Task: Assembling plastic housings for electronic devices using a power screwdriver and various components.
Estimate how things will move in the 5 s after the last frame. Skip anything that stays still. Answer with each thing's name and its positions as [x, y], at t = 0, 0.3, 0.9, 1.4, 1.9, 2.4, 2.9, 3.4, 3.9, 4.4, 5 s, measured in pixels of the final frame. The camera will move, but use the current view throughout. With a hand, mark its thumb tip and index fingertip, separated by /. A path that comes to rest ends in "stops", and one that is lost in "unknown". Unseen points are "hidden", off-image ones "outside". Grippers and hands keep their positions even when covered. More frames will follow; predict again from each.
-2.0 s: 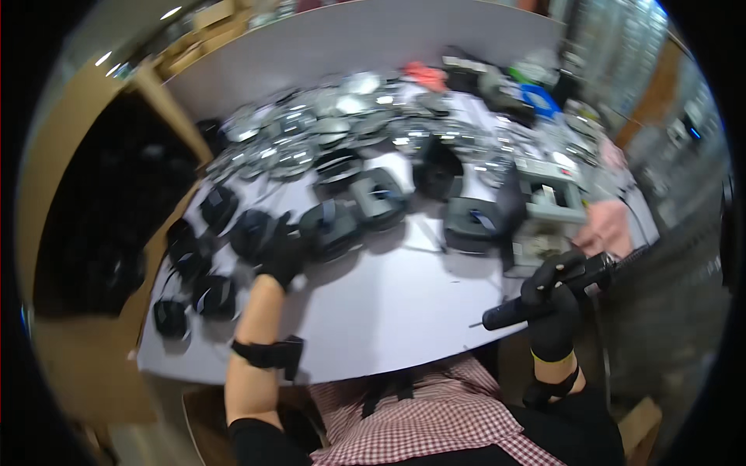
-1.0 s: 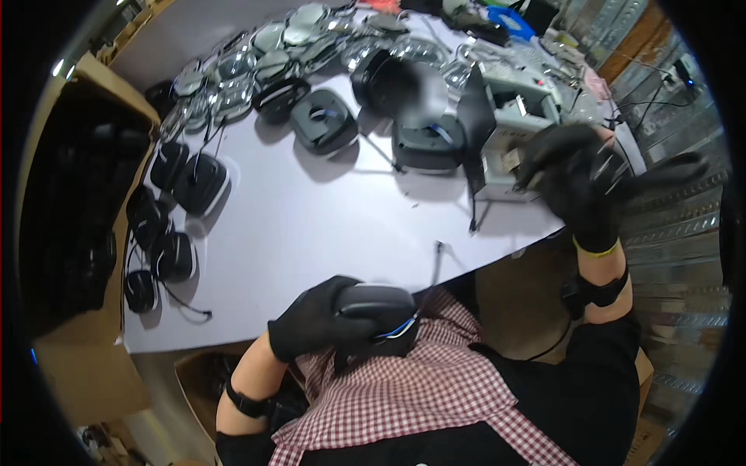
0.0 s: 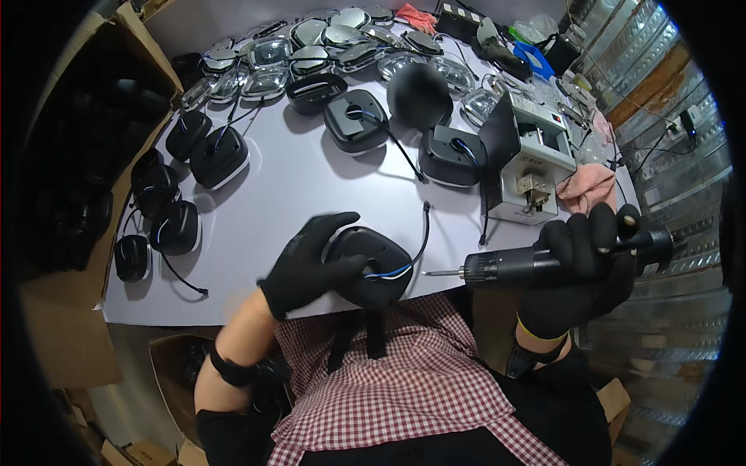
black electric screwdriver: [565, 260] [553, 257] [541, 243] [550, 241] [506, 330] [489, 346] [485, 375] [605, 271] [616, 193] [604, 246] [500, 336]
black plastic housing with cable: [369, 267] [370, 277] [372, 272] [373, 269] [393, 336] [396, 340] [394, 351] [378, 351] [402, 337] [409, 334] [400, 335]
left hand: [358, 267]/[353, 218] [407, 296]/[409, 267] [397, 285]/[401, 275] [382, 270]/[342, 232] [398, 352]/[404, 327] [401, 361]/[413, 332] [403, 372]/[409, 343] [384, 348]/[378, 318] [398, 350]/[395, 297] [419, 338]/[420, 316] [412, 346]/[403, 315]
right hand: [630, 264]/[629, 214] [624, 260]/[621, 214] [603, 234]/[598, 190] [612, 241]/[613, 199] [567, 321]/[575, 319] [522, 369]/[529, 360] [465, 413]/[445, 403] [642, 276]/[634, 246] [583, 187]/[602, 162] [646, 248]/[637, 215] [585, 349]/[557, 347]

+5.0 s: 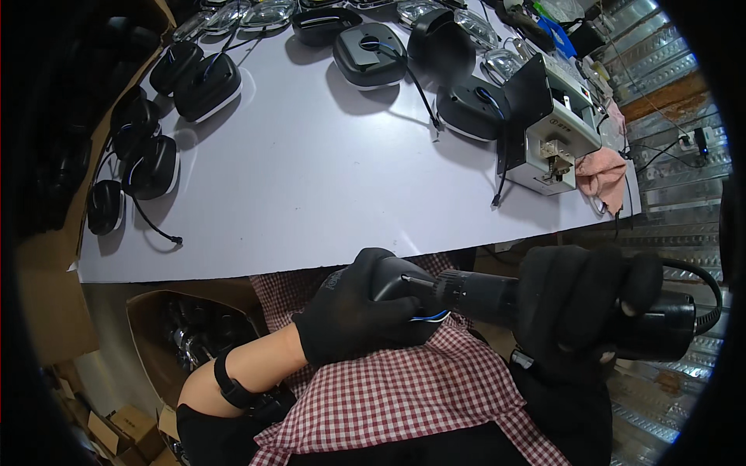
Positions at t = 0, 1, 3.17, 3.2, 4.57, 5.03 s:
black electric screwdriver: [565, 310] [528, 312] [562, 338] [560, 338] [641, 182] [614, 268]
black plastic housing with cable: [402, 299] [397, 304] [396, 307] [396, 307] [370, 303] [380, 303]
left hand: [418, 313]/[406, 276] [419, 318]/[402, 271] [404, 329]/[402, 278] [405, 329]/[403, 278] [363, 308]/[360, 245] [386, 307]/[383, 265]
right hand: [666, 330]/[624, 327] [625, 314]/[617, 302] [574, 376]/[554, 361] [564, 380]/[543, 362] [616, 156]/[636, 142] [650, 272]/[648, 251]

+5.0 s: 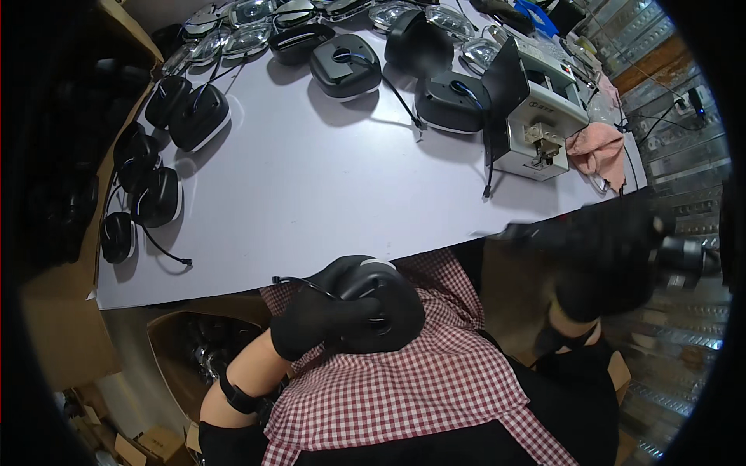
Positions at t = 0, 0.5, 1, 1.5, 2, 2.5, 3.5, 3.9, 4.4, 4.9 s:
black electric screwdriver: [606, 249] [510, 352] [465, 377] [501, 342] [554, 223] [525, 187] [577, 202] [640, 201] [633, 171] [625, 166]
black plastic housing with cable: [375, 305] [383, 306] [378, 304] [382, 307] [316, 321] [253, 380] hidden hidden hidden hidden
black plastic housing with cable: [199, 118] [199, 118] [199, 118] [199, 118] [199, 118] [199, 118] [229, 106] [233, 108] [300, 185] [374, 270]
left hand: [379, 308]/[378, 268] [401, 338]/[398, 295] [398, 310]/[391, 278] [388, 313]/[381, 281] [287, 318]/[294, 288] [221, 367]/[210, 361] [230, 102]/[227, 92] [225, 123]/[229, 100] [284, 196]/[271, 164] [372, 285]/[364, 229]
right hand: [648, 249]/[642, 227] [422, 383]/[454, 352] [437, 434]/[444, 419] [452, 380]/[430, 356] [553, 185]/[552, 182] [554, 173]/[552, 142] [590, 199]/[591, 171] [659, 199]/[664, 178] [598, 158]/[616, 145] [607, 142]/[624, 128]

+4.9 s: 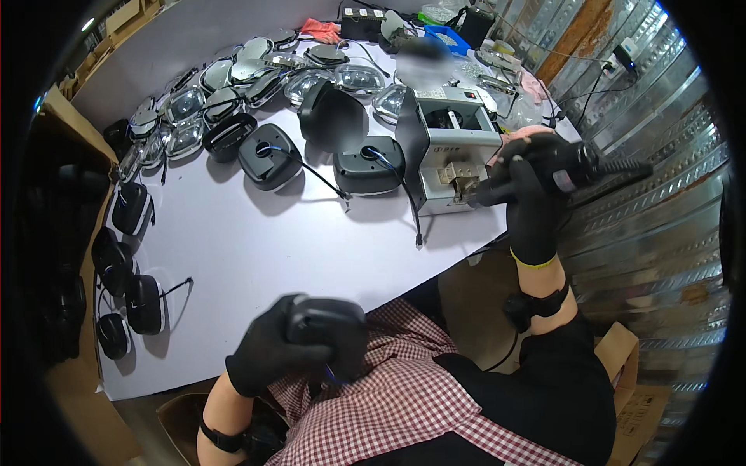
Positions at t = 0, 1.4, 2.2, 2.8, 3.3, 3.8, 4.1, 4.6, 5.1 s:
black electric screwdriver: [536, 178] [427, 386] [550, 178] [537, 162] [538, 220] [462, 365] [437, 381] [437, 390] [575, 230]
black plastic housing with cable: [326, 338] [360, 373] [340, 374] [336, 368] [366, 375] [366, 373] [366, 373] [366, 378] [339, 370]
left hand: [328, 351]/[314, 304] [369, 379]/[372, 355] [327, 385]/[332, 337] [339, 363]/[343, 330] [372, 376]/[369, 343] [371, 370]/[365, 344] [373, 371]/[365, 345] [376, 372]/[364, 352] [349, 374]/[349, 333]
right hand: [511, 163]/[527, 141] [455, 412]/[436, 407] [553, 162]/[563, 138] [499, 162]/[513, 131] [563, 203]/[559, 186] [503, 385]/[496, 386] [459, 425]/[452, 411] [454, 414]/[440, 408] [605, 222]/[615, 197]

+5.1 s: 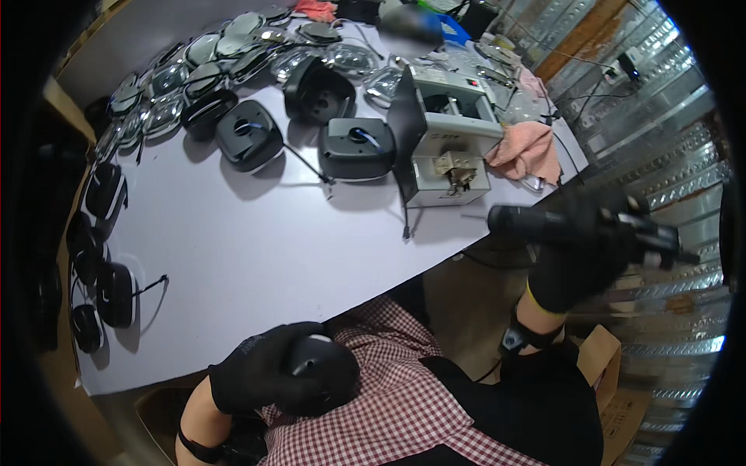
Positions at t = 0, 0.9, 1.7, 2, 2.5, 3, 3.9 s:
black electric screwdriver: [583, 232] [550, 170] [455, 397] [435, 409] [444, 392] [432, 388] [390, 381]
black plastic housing with cable: [318, 373] [346, 374] [346, 375] [341, 374] [345, 376] [350, 383] [341, 380]
left hand: [329, 378]/[329, 330] [360, 382]/[362, 358] [355, 379]/[347, 346] [360, 386]/[355, 350] [357, 390]/[365, 359] [360, 398]/[368, 374] [356, 374]/[361, 360]
right hand: [615, 227]/[627, 201] [535, 142]/[540, 129] [529, 438]/[493, 417] [472, 454]/[436, 441] [420, 427]/[410, 422] [427, 433]/[402, 418] [437, 407]/[398, 362]

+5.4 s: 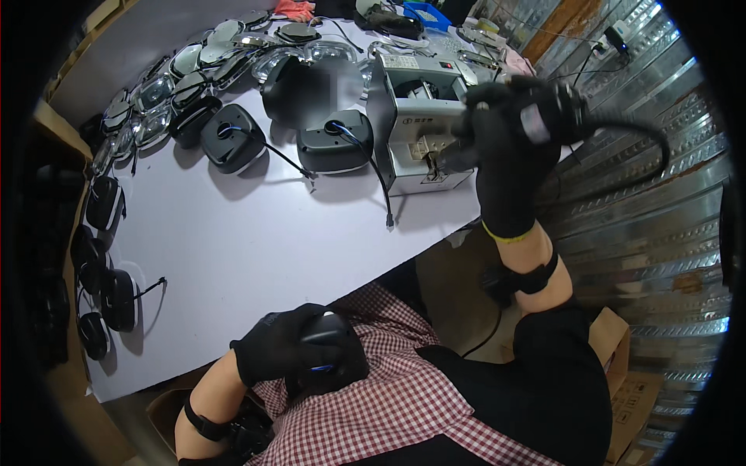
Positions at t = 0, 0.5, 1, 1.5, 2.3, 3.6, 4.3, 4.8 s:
black electric screwdriver: [522, 130] [522, 151] [435, 355] [431, 328] [419, 348] [336, 371] [348, 329] [287, 290]
black plastic housing with cable: [328, 353] [330, 360] [327, 358] [331, 367] [329, 354] [333, 369] [325, 369] [325, 360]
left hand: [340, 355]/[325, 320] [340, 361]/[330, 328] [334, 357]/[325, 328] [345, 387]/[327, 330] [342, 375]/[324, 324] [344, 385]/[336, 356] [336, 372]/[335, 349] [312, 345]/[318, 333]
right hand: [468, 121]/[490, 78] [479, 140]/[507, 92] [504, 402]/[509, 352] [492, 340]/[476, 295] [511, 403]/[516, 362] [354, 378]/[325, 361] [279, 335]/[248, 305] [309, 283]/[240, 231]

